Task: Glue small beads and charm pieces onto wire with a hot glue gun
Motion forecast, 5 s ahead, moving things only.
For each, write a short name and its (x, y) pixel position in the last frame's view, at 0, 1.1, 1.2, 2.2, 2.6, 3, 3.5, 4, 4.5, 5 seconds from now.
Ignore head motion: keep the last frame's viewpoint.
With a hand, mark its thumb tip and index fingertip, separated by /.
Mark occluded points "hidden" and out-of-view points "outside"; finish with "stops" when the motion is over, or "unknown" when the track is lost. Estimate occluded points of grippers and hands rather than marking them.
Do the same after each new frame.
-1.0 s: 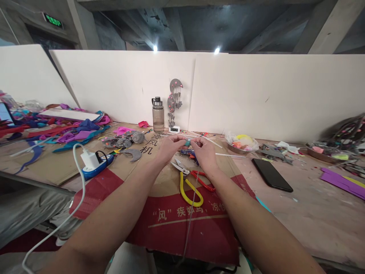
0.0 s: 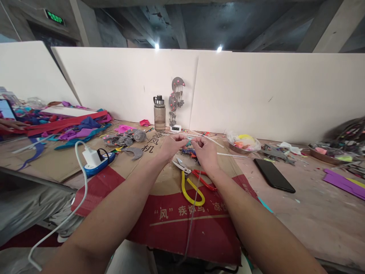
left hand: (190, 141)/(188, 143) (189, 143)/(189, 144) (189, 143)/(189, 144) (177, 139)/(178, 140) (182, 140)/(180, 142) (182, 134)/(183, 139) (193, 147)/(190, 146) (185, 143)/(184, 146) (185, 145)/(187, 141) (188, 146)/(189, 144)
right hand: (193, 142)/(191, 143) (191, 143)/(190, 145) (191, 143)/(189, 145) (196, 140)/(203, 144) unknown

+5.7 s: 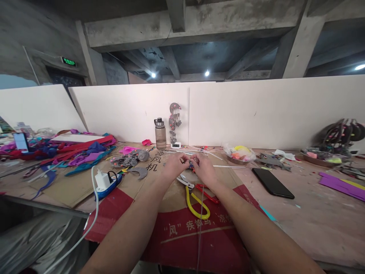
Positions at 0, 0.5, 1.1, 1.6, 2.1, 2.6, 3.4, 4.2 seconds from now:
thin gray wire with teal charm: (190, 159) (188, 158) (190, 157) (189, 158) (169, 147) (177, 148) stops
blue hot glue gun: (190, 167) (190, 167) (190, 167) (190, 167) (190, 167) (195, 154) (192, 148) (189, 151)
left hand: (188, 162)/(189, 163) (186, 158)/(185, 158) (188, 158)/(187, 158) (188, 156)/(188, 158) (168, 145)/(168, 145) (176, 147)/(177, 147) (173, 147)/(173, 148) (176, 147)/(174, 149)
right hand: (192, 160)/(191, 160) (192, 158)/(193, 162) (191, 157)/(194, 158) (191, 158)/(192, 160) (191, 161)/(190, 167) (198, 163)/(199, 164) (193, 157)/(194, 148) (191, 159)/(192, 153)

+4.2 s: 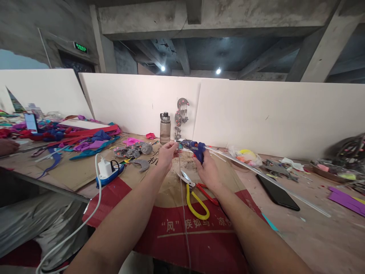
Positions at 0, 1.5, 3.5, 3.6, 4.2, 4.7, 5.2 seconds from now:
thin gray wire with teal charm: (180, 146) (180, 146) (190, 149) (191, 151) (197, 153) (196, 153) (195, 155)
blue hot glue gun: (196, 148) (195, 149) hidden (198, 165) stops
left hand: (181, 143)/(178, 145) (180, 144)/(178, 145) (187, 150)/(187, 150) (189, 152)/(189, 151) (197, 155)/(198, 156) (197, 154)/(196, 155) (195, 154)/(194, 157)

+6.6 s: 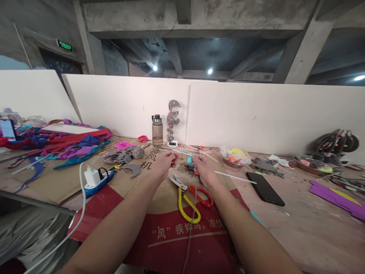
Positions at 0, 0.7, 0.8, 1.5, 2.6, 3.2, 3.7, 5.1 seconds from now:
thin gray wire with teal charm: (189, 161) (192, 161) (191, 162) (185, 163) (184, 164) (165, 148) (172, 153) (170, 151)
blue hot glue gun: (191, 169) (191, 169) (191, 169) hidden hidden (197, 171) hidden (187, 154)
left hand: (178, 157)/(178, 157) (174, 157)/(169, 163) (174, 156)/(169, 164) (186, 160)/(187, 160) (174, 158)/(175, 158) (164, 144)/(164, 146) (174, 150)/(173, 153) (170, 148)/(170, 151)
right hand: (192, 157)/(194, 162) (195, 158)/(198, 164) (193, 159)/(197, 165) (188, 161)/(186, 163) (185, 163)/(186, 168) (199, 165)/(202, 170) unknown

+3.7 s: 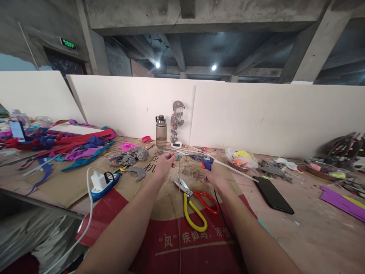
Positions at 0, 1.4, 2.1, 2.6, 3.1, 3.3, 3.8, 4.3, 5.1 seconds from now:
thin gray wire with teal charm: (178, 157) (176, 155) (175, 154) (176, 155) (184, 158) (188, 163) (192, 166) stops
blue hot glue gun: hidden (193, 159) (193, 158) (197, 156) (198, 170) stops
left hand: (179, 154)/(179, 157) (176, 152)/(175, 154) (176, 153)/(175, 154) (176, 153)/(176, 155) (183, 157)/(183, 159) (185, 161)/(186, 160) (190, 164)/(189, 166) (191, 166)/(191, 167) (189, 161)/(189, 163)

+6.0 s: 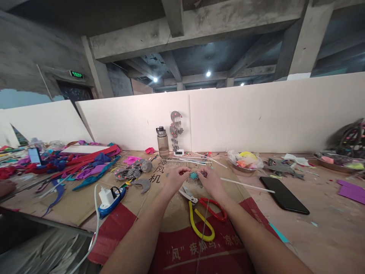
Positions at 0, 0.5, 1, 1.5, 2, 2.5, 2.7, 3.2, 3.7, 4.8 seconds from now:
left hand: (189, 173)/(191, 172) (192, 176)/(195, 176) (191, 178)/(193, 178) (191, 182)/(196, 176) (180, 171)/(182, 175) unknown

